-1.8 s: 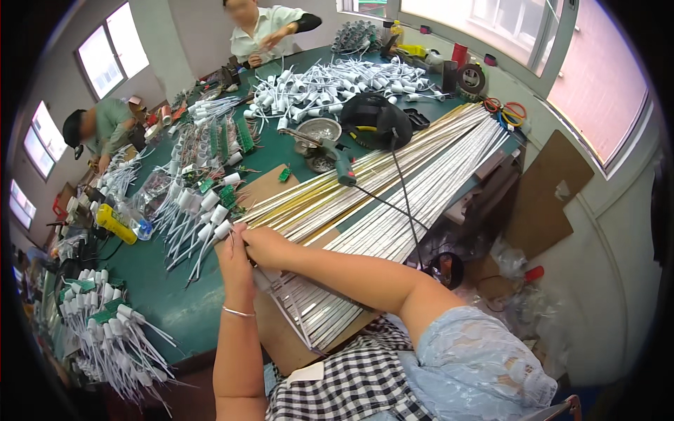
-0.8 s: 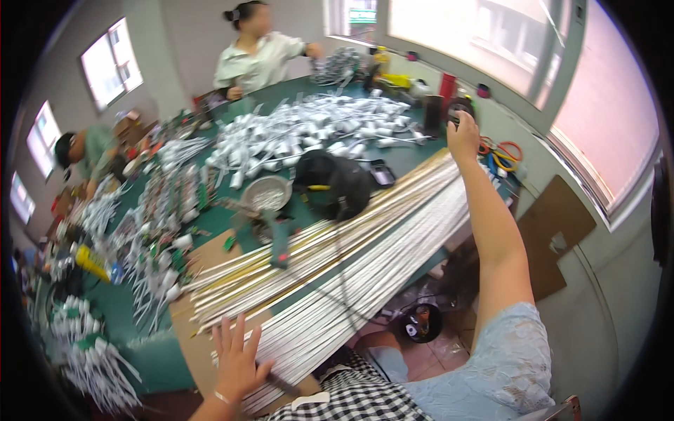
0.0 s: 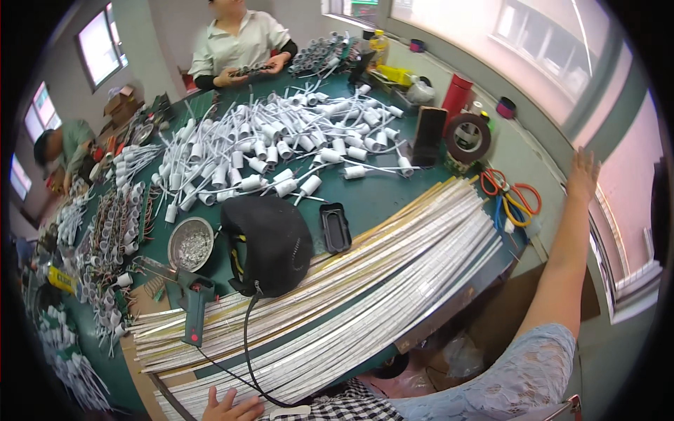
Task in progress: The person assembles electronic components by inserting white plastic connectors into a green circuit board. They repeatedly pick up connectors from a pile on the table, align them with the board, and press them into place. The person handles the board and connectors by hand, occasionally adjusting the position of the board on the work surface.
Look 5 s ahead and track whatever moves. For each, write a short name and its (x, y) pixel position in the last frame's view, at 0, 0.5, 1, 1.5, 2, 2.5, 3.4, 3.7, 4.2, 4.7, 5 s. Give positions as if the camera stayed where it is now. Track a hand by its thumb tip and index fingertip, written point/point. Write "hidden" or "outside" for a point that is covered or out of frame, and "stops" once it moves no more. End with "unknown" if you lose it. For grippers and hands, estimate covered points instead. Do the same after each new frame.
sliding window sash: (521, 55) (524, 50) (588, 98) (615, 143) (613, 146) (604, 262) stops
short green circuit board with white wired connectors: hidden hidden hidden hidden hidden hidden hidden (67, 371) (68, 353) (117, 407) (134, 410)
left hand: (242, 411)/(259, 405) (244, 413)/(261, 407) (249, 413)/(255, 407) (245, 411)/(251, 405) outside/(257, 405) (261, 412)/(268, 400) outside outside (69, 343)/(67, 345) (123, 403)/(120, 404) (146, 402)/(120, 388)
right hand: (580, 173)/(578, 153) (583, 176)/(584, 159) (604, 224)/(607, 205) (614, 257)/(620, 232) (615, 262)/(622, 241) (344, 351)/(324, 349) outside/(297, 417) (305, 410)/(303, 406) outside outside/(102, 399) (143, 419)/(134, 405)

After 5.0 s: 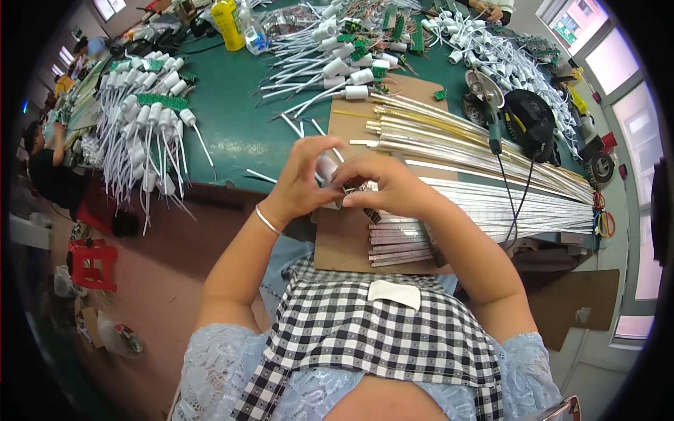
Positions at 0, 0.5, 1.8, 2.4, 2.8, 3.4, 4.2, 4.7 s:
short green circuit board with white wired connectors: (339, 184) (346, 198) (356, 222) (363, 218) (361, 218) (371, 210) (365, 204) (368, 204)
left hand: (339, 185)/(338, 142) (340, 202)/(347, 189) (344, 225)/(345, 219) (343, 227)/(347, 219) (349, 228)/(353, 216) (356, 223)/(357, 217) (340, 212)/(343, 212) (348, 209)/(352, 207)
right hand: (345, 204)/(337, 177) (357, 222)/(354, 200) (373, 254)/(369, 222) (397, 262)/(396, 255) (381, 247)/(367, 216) (393, 227)/(391, 218) (390, 218)/(376, 198) (396, 215)/(393, 207)

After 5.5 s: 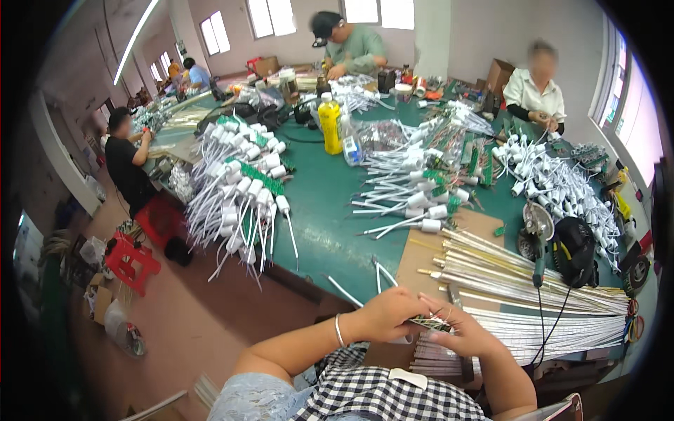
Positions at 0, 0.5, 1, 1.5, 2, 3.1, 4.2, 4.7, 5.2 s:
short green circuit board with white wired connectors: (423, 321) (435, 310) (430, 312) (416, 288) (429, 310) (434, 293) (425, 298) (417, 289) (418, 298)
left hand: (419, 333)/(430, 317) (428, 322)/(436, 304) (429, 324)/(428, 309) (426, 291)/(417, 279) (438, 310)/(431, 299) (429, 287)/(430, 285) (431, 268)/(442, 273) (415, 257)/(427, 260) (421, 266)/(434, 260)
right hand: (428, 343)/(424, 302) (432, 316)/(437, 304) (433, 315)/(436, 310) (481, 303)/(485, 265) (462, 300)/(471, 293) (462, 280)/(451, 273) (427, 282)/(425, 274) (417, 276)/(413, 267) (416, 284)/(417, 277)

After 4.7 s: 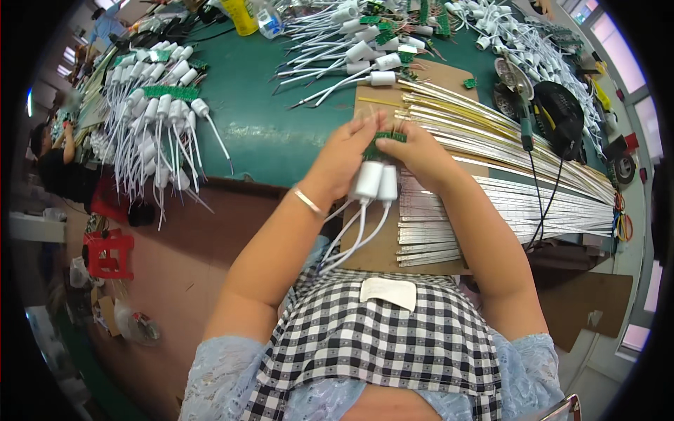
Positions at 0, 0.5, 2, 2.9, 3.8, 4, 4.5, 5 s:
short green circuit board with white wired connectors: (381, 160) (382, 171) (366, 44) (370, 39) stops
long green circuit board with white wired connectors: (171, 97) (171, 97) (171, 97) (171, 97) (176, 99) (166, 92) (306, 171) (337, 186)
left hand: (369, 120)/(385, 122) (379, 129)/(394, 120) (370, 78)/(367, 32) (349, 80)/(351, 44) (142, 99)/(133, 96) (137, 88)/(131, 82) (252, 135)/(256, 105) (308, 172)/(309, 135)
right hand: (377, 143)/(369, 133) (378, 154)/(377, 145) (418, 40)/(430, 36) (466, 98)/(462, 91) (390, 147)/(376, 128) (390, 146)/(375, 129) (306, 192)/(286, 86) (324, 184)/(322, 160)

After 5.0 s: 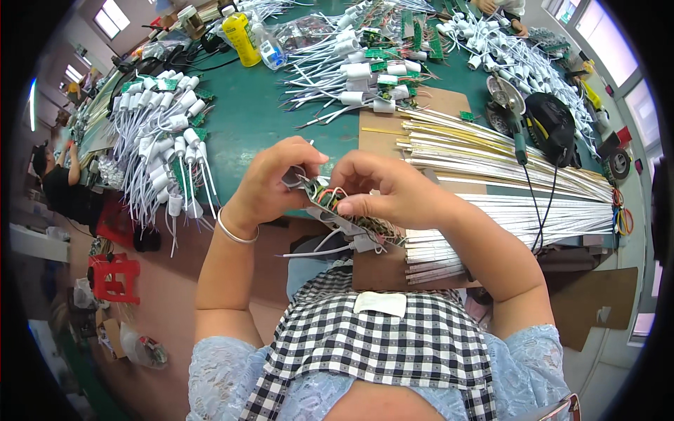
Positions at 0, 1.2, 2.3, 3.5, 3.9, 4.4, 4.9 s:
long green circuit board with white wired connectors: (348, 213) (332, 218) (329, 242) (327, 258) (338, 246) (344, 240) (347, 226)
left hand: (322, 201)/(323, 168) (318, 214)/(320, 202) (317, 237)/(309, 232) (314, 246)/(312, 256) (322, 247)/(322, 250) (323, 241)/(323, 243) (325, 232)/(322, 228)
right hand: (339, 212)/(336, 190) (358, 239)/(343, 215) (398, 284)/(387, 270) (368, 259)/(358, 244) (371, 267)/(359, 258) (380, 258)/(375, 252) (382, 271)/(372, 254)

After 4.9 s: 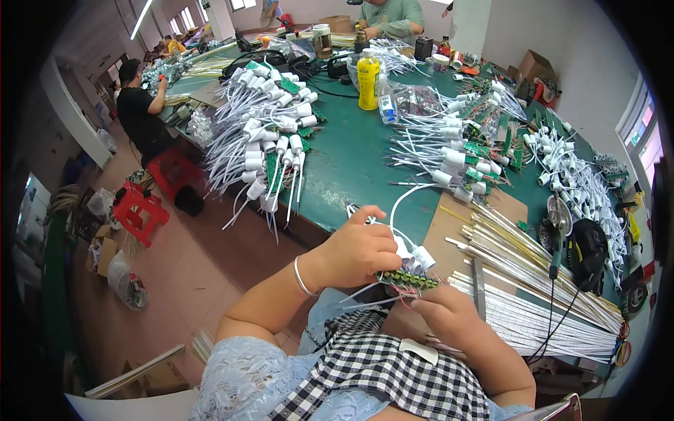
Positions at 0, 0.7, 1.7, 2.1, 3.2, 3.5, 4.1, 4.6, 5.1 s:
long green circuit board with white wired connectors: (402, 277) (408, 284) (419, 284) (423, 276) (426, 264) (421, 257) (410, 240) (416, 239) (406, 228)
left hand: (386, 273)/(389, 269) (391, 278)/(395, 272) (398, 275)/(402, 267) (403, 277)/(409, 266) (413, 265)/(411, 250) (403, 254)/(402, 241) (398, 243)/(397, 224) (395, 238)/(394, 219) (387, 206)/(383, 193)
right hand: (417, 322)/(417, 304) (426, 309)/(428, 293) (444, 334)/(436, 282) (448, 306)/(445, 288) (451, 294)/(451, 287) (468, 301)/(473, 294) (439, 282)/(442, 274) (474, 303)/(483, 260) (455, 268)/(463, 261)

